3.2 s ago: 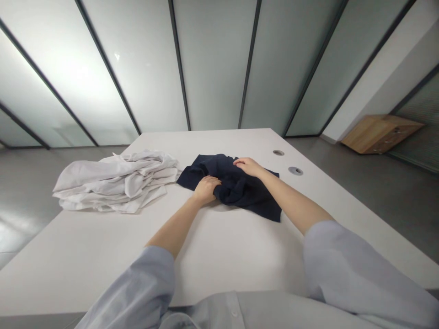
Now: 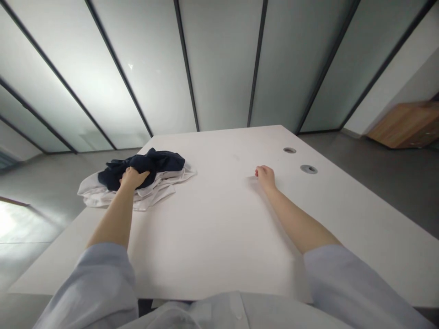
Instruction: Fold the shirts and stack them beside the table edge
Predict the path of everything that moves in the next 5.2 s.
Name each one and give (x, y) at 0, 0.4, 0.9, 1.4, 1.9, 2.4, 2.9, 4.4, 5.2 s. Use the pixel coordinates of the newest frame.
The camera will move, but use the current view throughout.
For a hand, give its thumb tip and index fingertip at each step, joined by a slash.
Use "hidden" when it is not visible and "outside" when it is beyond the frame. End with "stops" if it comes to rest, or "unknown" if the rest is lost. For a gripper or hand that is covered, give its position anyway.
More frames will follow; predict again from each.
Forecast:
navy blue short-sleeved shirt: (142, 167) (133, 172) stops
left hand: (150, 171)/(138, 165) (191, 176)/(189, 165) (212, 184)/(211, 175) (216, 185)/(210, 175) unknown
right hand: (257, 168)/(256, 172) (257, 169)/(255, 172) (253, 173)/(251, 176) (237, 185)/(242, 174) stops

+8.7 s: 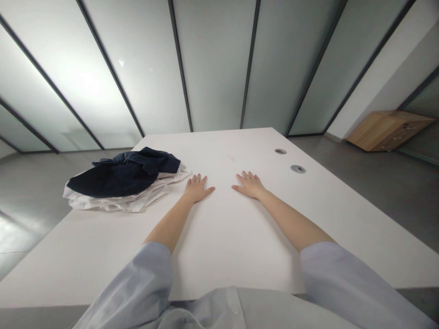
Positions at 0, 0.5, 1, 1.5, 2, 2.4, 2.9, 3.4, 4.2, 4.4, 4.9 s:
navy blue short-sleeved shirt: (126, 173) (126, 173) (126, 173) (126, 173) (126, 173) (126, 173) (126, 173) (126, 173) (149, 150) (198, 157) (225, 178)

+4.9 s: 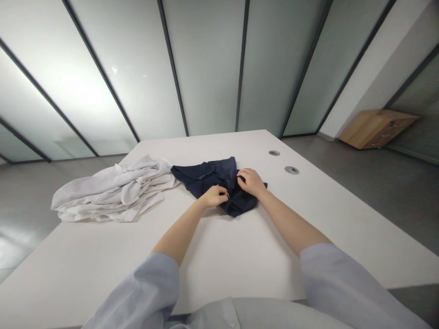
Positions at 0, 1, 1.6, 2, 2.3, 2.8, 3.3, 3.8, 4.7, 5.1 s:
left hand: (226, 197)/(225, 201) (220, 189)/(212, 185) (214, 182)/(215, 180) (218, 189)/(217, 184) (206, 187)/(209, 179) (200, 187)/(206, 186) (191, 182)/(196, 181) (209, 184)/(202, 179) (209, 176)/(209, 177) (209, 180)/(209, 181)
right hand: (239, 179)/(235, 177) (240, 178)/(242, 176) (236, 181)/(236, 179) (246, 178)/(242, 177) (249, 174)/(250, 171) (255, 172)/(254, 167) (259, 158)/(259, 153) (249, 177)/(248, 165) (243, 174)/(240, 170) (236, 183)/(239, 175)

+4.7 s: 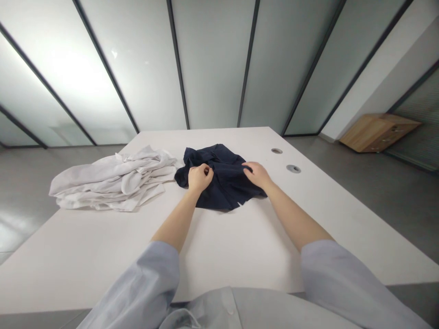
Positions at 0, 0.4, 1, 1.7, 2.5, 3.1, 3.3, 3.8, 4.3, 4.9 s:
navy blue short-sleeved shirt: (222, 177) (224, 176) (228, 175) (224, 176) (223, 177) (224, 184) (224, 184) (228, 192) (225, 191) (226, 202)
left hand: (210, 170)/(210, 171) (211, 175)/(210, 175) (205, 179)/(205, 175) (214, 181)/(209, 173) (209, 183)/(203, 175) (210, 180)/(203, 172) (211, 183)/(204, 174) (209, 194)/(205, 181) (209, 178)/(203, 170) (209, 188)/(204, 179)
right hand: (245, 171)/(241, 166) (237, 179)/(240, 171) (243, 176)/(248, 171) (235, 181)/(237, 172) (235, 181)/(240, 172) (246, 171)/(244, 172) (244, 169)/(245, 169) (245, 166)/(249, 163) (238, 174)/(241, 167) (239, 186)/(245, 179)

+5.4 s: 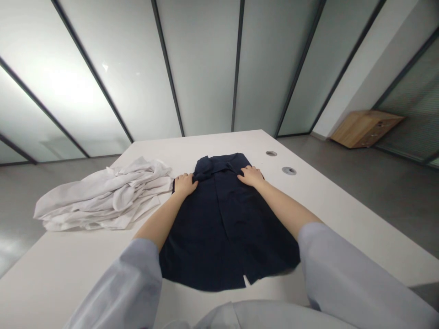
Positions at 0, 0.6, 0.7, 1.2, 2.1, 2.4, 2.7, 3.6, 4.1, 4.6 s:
left hand: (197, 181)/(193, 177) (177, 162)/(172, 155) (203, 178)/(199, 173) (206, 184)/(200, 179) (199, 154)/(198, 153) (213, 179)/(206, 170) (217, 183)/(210, 173) (210, 191)/(202, 180) (213, 183)/(206, 176) (213, 184)/(205, 176)
right hand: (239, 175)/(241, 170) (274, 147)/(272, 144) (251, 158)/(247, 157) (231, 180)/(235, 176) (229, 150)/(226, 151) (221, 175)/(224, 168) (232, 175)/(237, 168) (235, 183)/(237, 175) (235, 183)/(237, 175) (247, 174)/(249, 169)

